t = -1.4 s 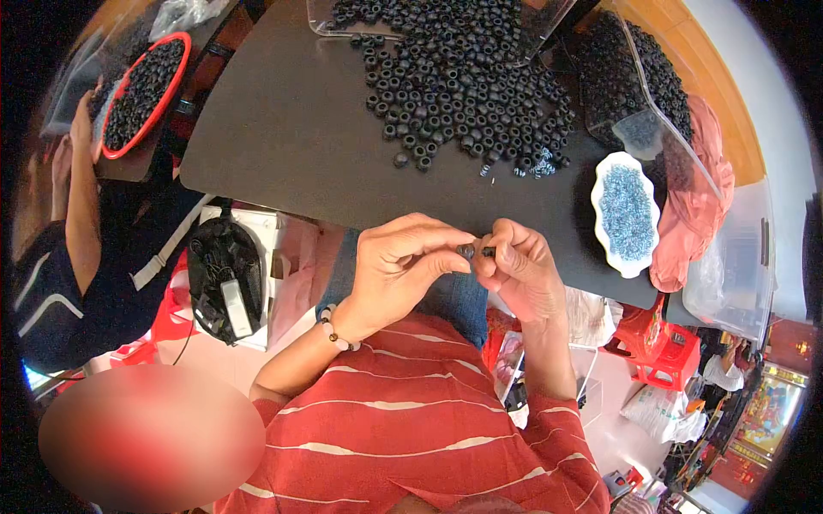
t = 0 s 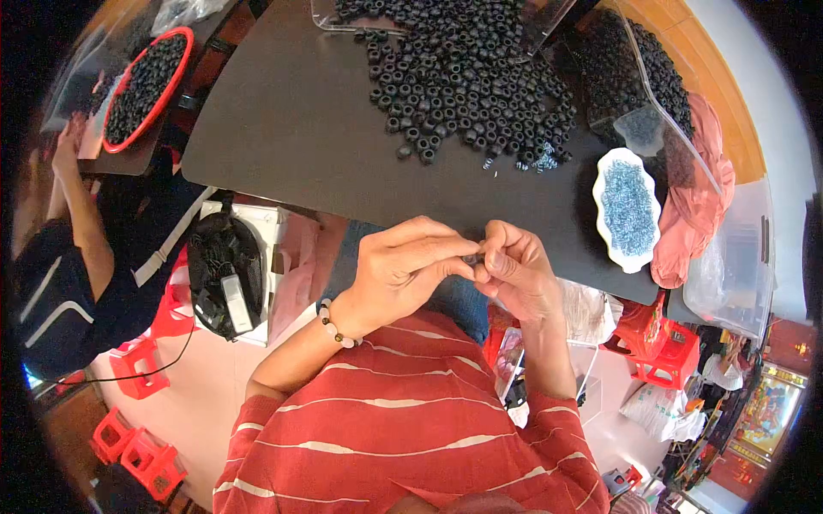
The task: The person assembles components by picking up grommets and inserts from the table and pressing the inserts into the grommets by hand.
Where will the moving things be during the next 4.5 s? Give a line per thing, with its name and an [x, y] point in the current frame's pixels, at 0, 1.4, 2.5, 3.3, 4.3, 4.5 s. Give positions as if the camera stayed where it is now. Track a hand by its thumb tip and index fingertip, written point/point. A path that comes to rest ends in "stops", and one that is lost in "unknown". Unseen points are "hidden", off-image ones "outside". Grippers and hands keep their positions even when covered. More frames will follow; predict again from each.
left hand: [461, 260]/[473, 246] [454, 264]/[479, 255] [468, 256]/[472, 235] [457, 233]/[469, 221] [455, 220]/[462, 208] [453, 217]/[458, 200]
right hand: [493, 250]/[490, 258] [489, 253]/[478, 262] [513, 220]/[471, 239] [690, 85]/[692, 82] [538, 150]/[535, 134] [535, 159]/[536, 138]

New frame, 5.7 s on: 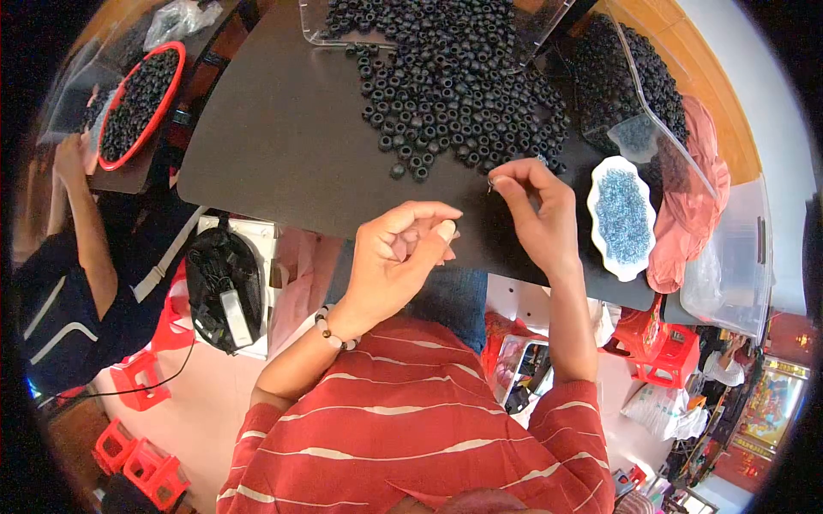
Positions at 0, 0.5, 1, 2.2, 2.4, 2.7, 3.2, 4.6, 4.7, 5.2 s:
black barrel grommet: [454, 226] [460, 228] [466, 231] [454, 243] [455, 246] [457, 252] [456, 267] [388, 221] [385, 214] [370, 209]
small metal spring: [490, 184] [487, 219] [492, 227] [463, 246] [456, 247] hidden hidden hidden hidden hidden
left hand: [450, 229]/[458, 214] [475, 235]/[478, 222] [463, 240]/[476, 221] [455, 250]/[477, 230] [447, 245]/[481, 236] [448, 250]/[481, 249] [449, 273]/[465, 257] [389, 232]/[402, 213] [384, 224]/[397, 206] [369, 216]/[383, 199]
right hand: [499, 182]/[499, 178] [493, 216]/[486, 213] [503, 223]/[492, 218] [469, 252]/[472, 235] [473, 256]/[481, 226] [468, 268]/[472, 242] [458, 282]/[461, 256] [452, 69]/[449, 60] [450, 64]/[445, 56] [411, 64]/[412, 58]

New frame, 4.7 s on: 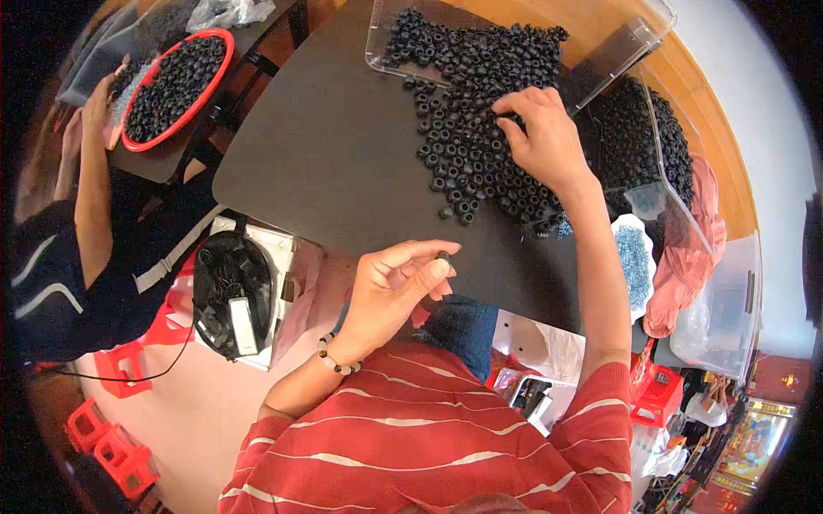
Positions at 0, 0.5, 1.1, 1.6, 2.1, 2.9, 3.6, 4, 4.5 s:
black barrel grommet: [444, 257] [430, 250] [423, 250] [457, 264] [476, 278] [483, 292] [487, 299] [494, 311] [496, 329]
black plastic insert: hidden hidden hidden [513, 208] [507, 270] [497, 289] [496, 297] [502, 311] [504, 329]
left hand: [446, 267]/[454, 251] [431, 258]/[440, 242] [425, 262]/[434, 240] [458, 276]/[457, 251] [474, 294]/[475, 267] [477, 304]/[488, 280] [468, 300]/[490, 288] [477, 303]/[503, 294] [472, 323]/[508, 315]
right hand: [508, 121]/[504, 111] [470, 111]/[470, 105] [465, 110]/[470, 104] [528, 202]/[511, 201] [524, 261]/[507, 261] [515, 290]/[512, 282] [502, 307]/[505, 292] [514, 320]/[491, 296] [517, 335]/[500, 323]

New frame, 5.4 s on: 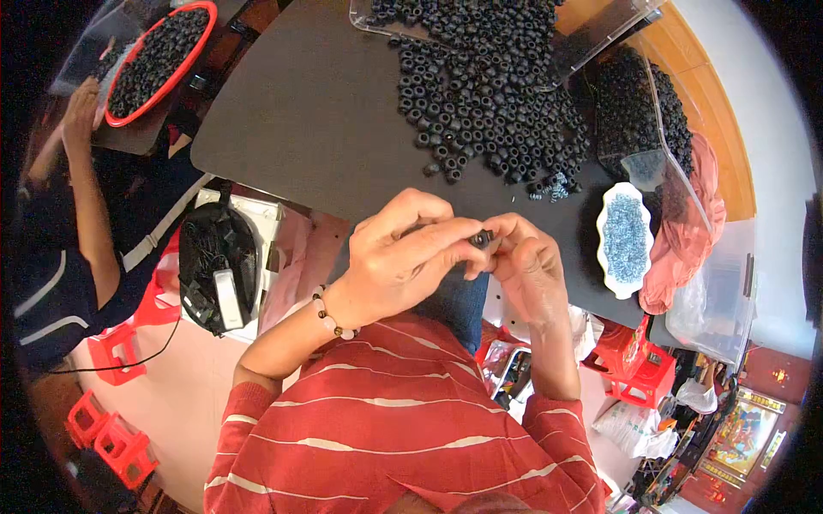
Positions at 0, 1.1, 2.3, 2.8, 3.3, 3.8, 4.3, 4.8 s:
black barrel grommet: hidden hidden [521, 198] [491, 237] [486, 223] hidden hidden hidden
small metal spring: [536, 197] [536, 197] [536, 197] [536, 197] [541, 195] [550, 210] [553, 203] hidden
left hand: [470, 250]/[474, 225] [464, 226]/[466, 218] [484, 226]/[488, 205] [489, 248]/[497, 227] [488, 235]/[494, 211] [534, 217]/[548, 203] [543, 213]/[549, 202] [550, 204]/[549, 198]
right hand: [532, 244]/[478, 231] [606, 140]/[605, 133] [525, 206]/[525, 195] [561, 225]/[564, 214] [550, 205]/[553, 196] [565, 209]/[546, 216] [558, 200]/[549, 214] [561, 195]/[559, 202]

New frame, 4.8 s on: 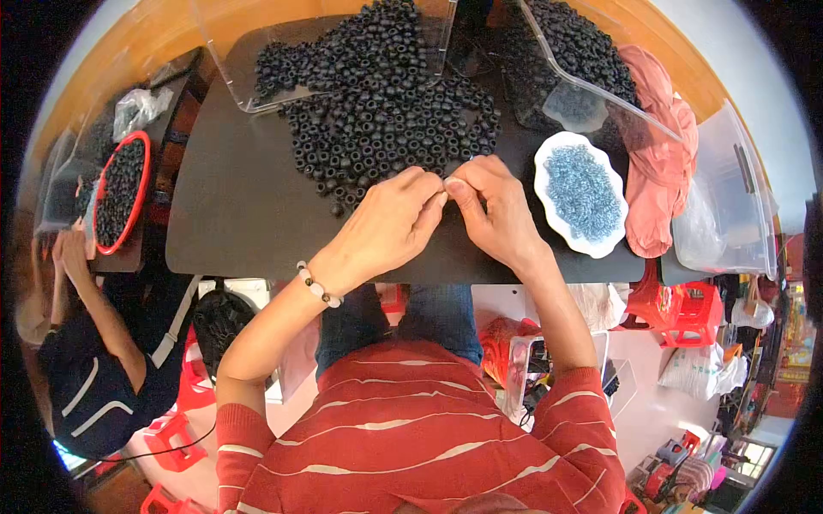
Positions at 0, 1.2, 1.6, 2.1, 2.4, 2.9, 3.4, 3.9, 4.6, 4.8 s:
black barrel grommet: hidden [433, 225] [414, 252] [408, 271] [406, 260] [394, 266] [390, 260] [394, 270] [393, 291] [385, 292]
small metal spring: hidden [438, 207] [446, 230] [419, 261] [416, 255] [416, 257] [405, 268] [398, 270] [395, 291] hidden
left hand: [442, 198]/[440, 193] [429, 207]/[438, 224] [414, 263]/[400, 221] [406, 281]/[394, 245] [397, 267]/[405, 250] [375, 257]/[402, 259] [368, 251]/[391, 256] [378, 259]/[395, 261] [378, 284]/[395, 281] [376, 297]/[388, 284]
right hand: [450, 184]/[457, 191] [445, 202]/[442, 203] [453, 224]/[451, 220] [420, 260]/[426, 249] [420, 252]/[426, 244] [421, 257]/[430, 250] [413, 275]/[414, 263] [412, 275]/[412, 262] [398, 305]/[393, 281] [391, 302]/[373, 280]

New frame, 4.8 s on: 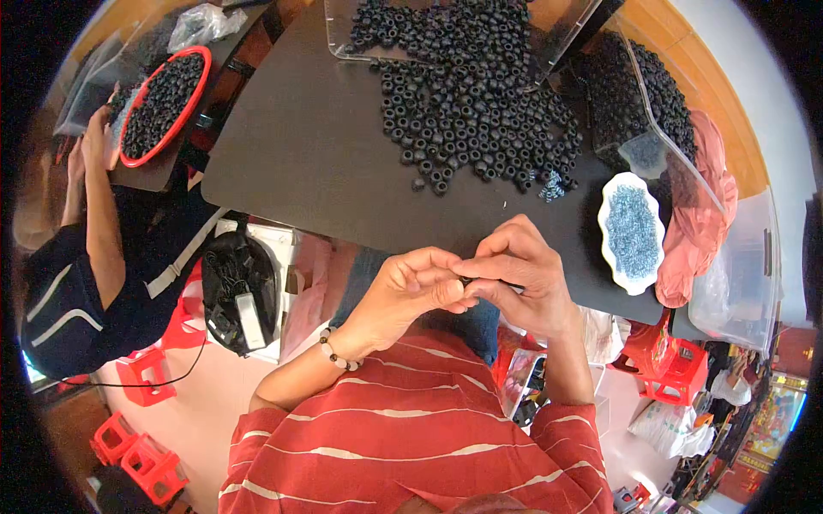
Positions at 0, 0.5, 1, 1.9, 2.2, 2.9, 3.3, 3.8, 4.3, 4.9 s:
black barrel grommet: [464, 280] [420, 244] [376, 223] [379, 227] [381, 228] [434, 259] [450, 273] [452, 281] [453, 315] [462, 257]
black plastic insert: hidden hidden hidden hidden hidden [458, 252] [466, 271] [461, 280] [461, 314] [469, 254]
left hand: [457, 284]/[467, 273] [417, 254]/[421, 234] [376, 234]/[379, 215] [379, 236]/[383, 219] [381, 240]/[383, 218] [430, 273]/[433, 251] [447, 286]/[448, 263] [445, 291]/[449, 268] [436, 314]/[451, 300] [458, 272]/[457, 245]
right hand: [469, 291]/[462, 265] [464, 155]/[459, 142] [433, 79]/[437, 74] [435, 87]/[437, 80] [427, 84]/[434, 78] [461, 263]/[461, 240] [468, 280]/[473, 263] [463, 295]/[473, 277] [469, 334]/[457, 308] [505, 238]/[460, 239]

